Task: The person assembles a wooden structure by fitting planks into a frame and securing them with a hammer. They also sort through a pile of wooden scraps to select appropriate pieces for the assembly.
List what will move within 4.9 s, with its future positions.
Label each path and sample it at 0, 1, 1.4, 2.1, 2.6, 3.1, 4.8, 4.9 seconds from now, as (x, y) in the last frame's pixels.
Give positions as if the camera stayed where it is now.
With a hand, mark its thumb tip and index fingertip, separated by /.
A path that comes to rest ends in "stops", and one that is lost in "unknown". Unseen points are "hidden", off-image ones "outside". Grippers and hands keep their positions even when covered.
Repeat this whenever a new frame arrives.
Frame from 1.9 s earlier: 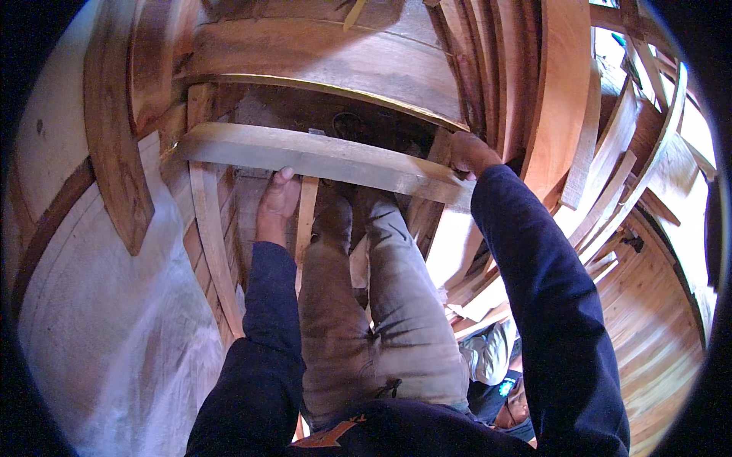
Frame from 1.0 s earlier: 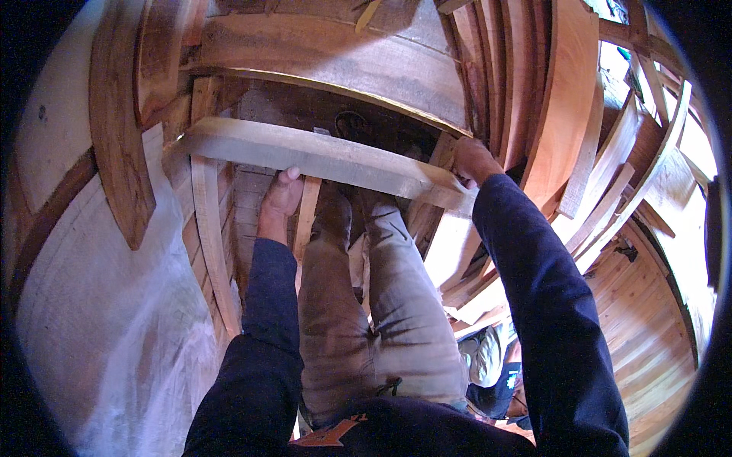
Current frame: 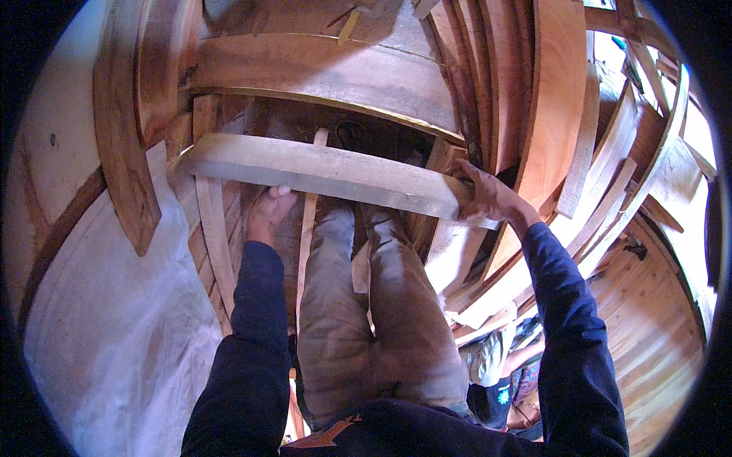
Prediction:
pale thick wooden plank: (332, 171) (330, 183) (334, 224) (430, 319) (448, 352) (442, 321) (397, 330) (397, 328)
hand saw: hidden hidden hidden (445, 352) (445, 352) (397, 330) (315, 349) (320, 348)
left hand: (282, 190)/(291, 164) (241, 205)/(256, 150) (243, 237)/(270, 202) (476, 334)/(461, 309) (457, 345)/(450, 323) (462, 318)/(451, 298) (356, 333)/(365, 320) (356, 331)/(366, 318)
right hand: (460, 221)/(453, 161) (451, 238)/(475, 171) (443, 297)/(479, 236) (448, 369)/(474, 365) (432, 369)/(459, 363) (410, 304)/(402, 309) (320, 365)/(314, 358) (326, 364)/(318, 357)

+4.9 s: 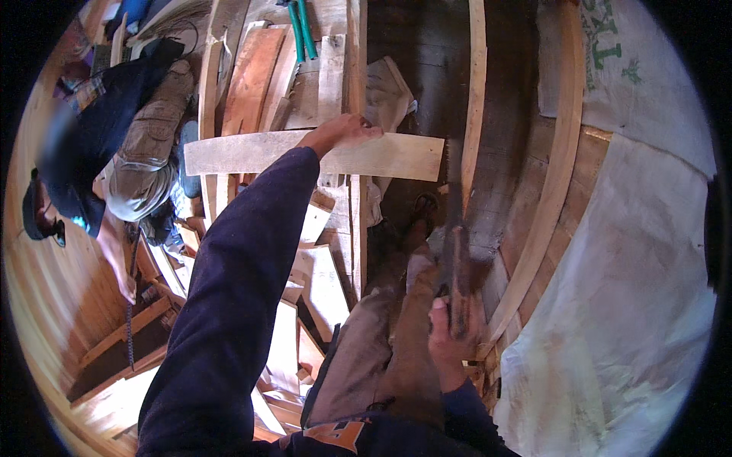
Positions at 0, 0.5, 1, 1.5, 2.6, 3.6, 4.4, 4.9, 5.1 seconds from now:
pale thick wooden plank: (317, 153) (319, 148) (325, 146) (330, 146) (328, 144) (319, 146) (304, 150) (318, 150) (322, 151)
hand saw: (455, 208) (401, 202) (381, 212) (384, 204) (381, 209) (386, 183) (388, 204) (382, 219) (392, 144)
left hand: (384, 132)/(369, 129) (385, 135)/(365, 127) (382, 132)/(370, 124) (378, 135)/(371, 127) (378, 127)/(363, 126) (350, 141)/(342, 119) (357, 151)/(354, 129) (350, 146)/(345, 130) (351, 147)/(346, 131)
right hand: (441, 302)/(450, 299) (382, 283)/(392, 281) (365, 284)/(373, 285) (373, 280)/(394, 260) (373, 290)/(393, 264) (375, 260)/(395, 235) (383, 295)/(402, 269) (369, 296)/(390, 271) (364, 214)/(391, 195)

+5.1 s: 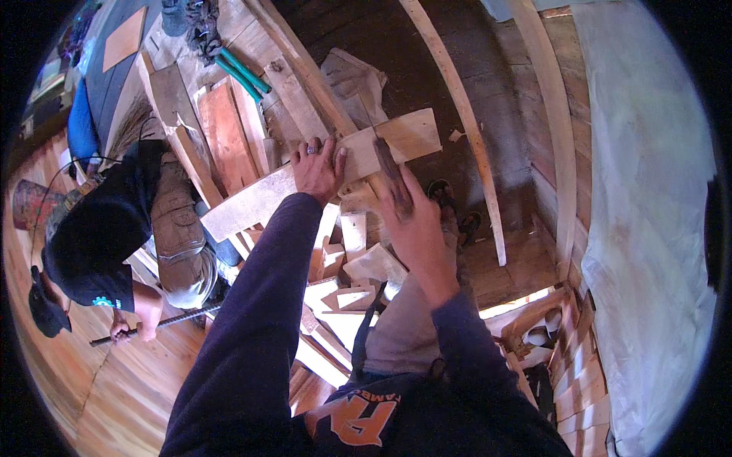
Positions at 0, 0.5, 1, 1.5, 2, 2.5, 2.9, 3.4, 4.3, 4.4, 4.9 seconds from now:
hand saw: (375, 131) (373, 125) (368, 110) (370, 104) (369, 103) (371, 99) (369, 107) (369, 100) (385, 154) (370, 111) (370, 118)
right hand: (386, 209)/(402, 177) (397, 200)/(410, 177) (386, 179)/(400, 160) (388, 170)/(397, 153) (383, 157)/(393, 145) (380, 146)/(386, 138) (387, 156)/(397, 142) (385, 158)/(393, 143) (406, 215)/(415, 190) (382, 153)/(389, 140) (382, 176)/(392, 154)

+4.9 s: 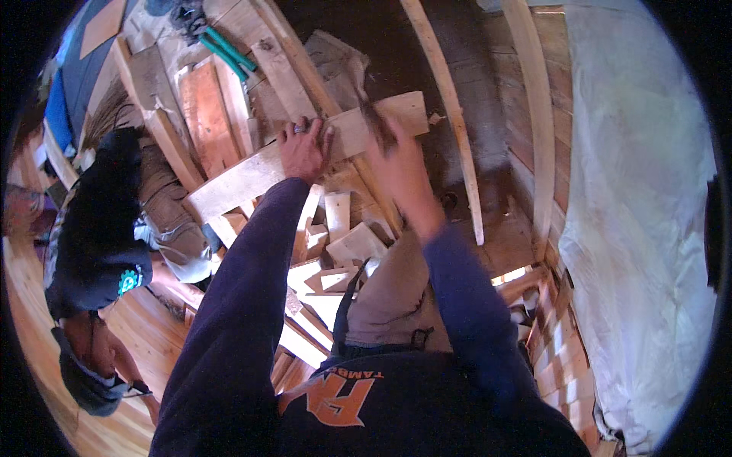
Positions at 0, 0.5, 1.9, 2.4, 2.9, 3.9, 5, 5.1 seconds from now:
hand saw: (363, 101) (366, 128) (364, 126) (377, 154) (371, 151) (411, 220) (388, 175) (369, 104)
right hand: (374, 158)/(382, 137) (387, 189)/(396, 157) (380, 185)/(391, 151) (398, 217)/(406, 181) (400, 215)/(405, 181) (422, 269)/(429, 232) (410, 226)/(412, 193) (380, 161)/(382, 127)

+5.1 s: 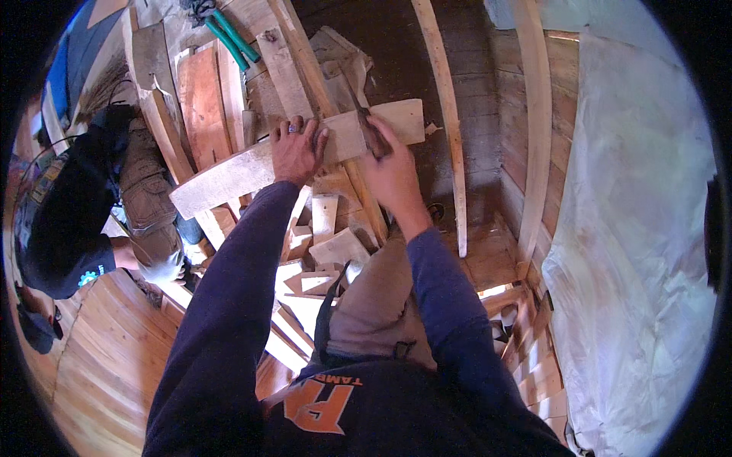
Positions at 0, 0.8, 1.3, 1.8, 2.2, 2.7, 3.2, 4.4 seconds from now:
pale thick wooden plank: (295, 152) (282, 156) (282, 157) (285, 155) (282, 156) (285, 158) (281, 157) (258, 171)
hand saw: (359, 110) (393, 236) (383, 212) (371, 178) (393, 247) (389, 230) (384, 222) (362, 185)
right hand: (366, 168)/(370, 133) (402, 275)/(406, 243) (394, 248)/(400, 216) (387, 233)/(391, 200) (403, 289)/(406, 257) (401, 270)/(405, 237) (393, 256)/(396, 225) (383, 243)/(388, 213)

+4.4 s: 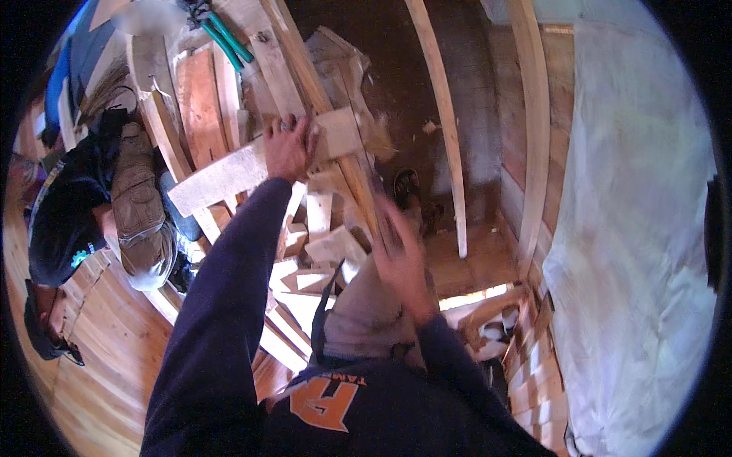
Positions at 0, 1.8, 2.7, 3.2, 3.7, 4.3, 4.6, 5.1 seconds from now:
pale thick wooden plank: (267, 158) (300, 156) stops
hand saw: (368, 177) (461, 275) (470, 277) (487, 290) (475, 306) (424, 298) (354, 299) (264, 307)
short pale wooden block: hidden (413, 140) (444, 185) (417, 267) (359, 315) (286, 303) stops
orange wooden board: hidden hidden (358, 324) (358, 324) (358, 324) (358, 324) (372, 330) (387, 328)
left hand: (323, 126)/(312, 115) (416, 158)/(400, 144) (448, 193)/(424, 178) (429, 274)/(396, 255) (378, 312)/(345, 309) (303, 298)/(276, 305) (371, 315)/(348, 325) (393, 319)/(399, 325)
right hand: (386, 238)/(392, 207) (476, 323)/(477, 307) (498, 318)/(488, 299) (508, 332)/(505, 304) (511, 359)/(507, 319) (516, 365)/(492, 335) (456, 307)/(409, 315) (268, 273)/(266, 298)

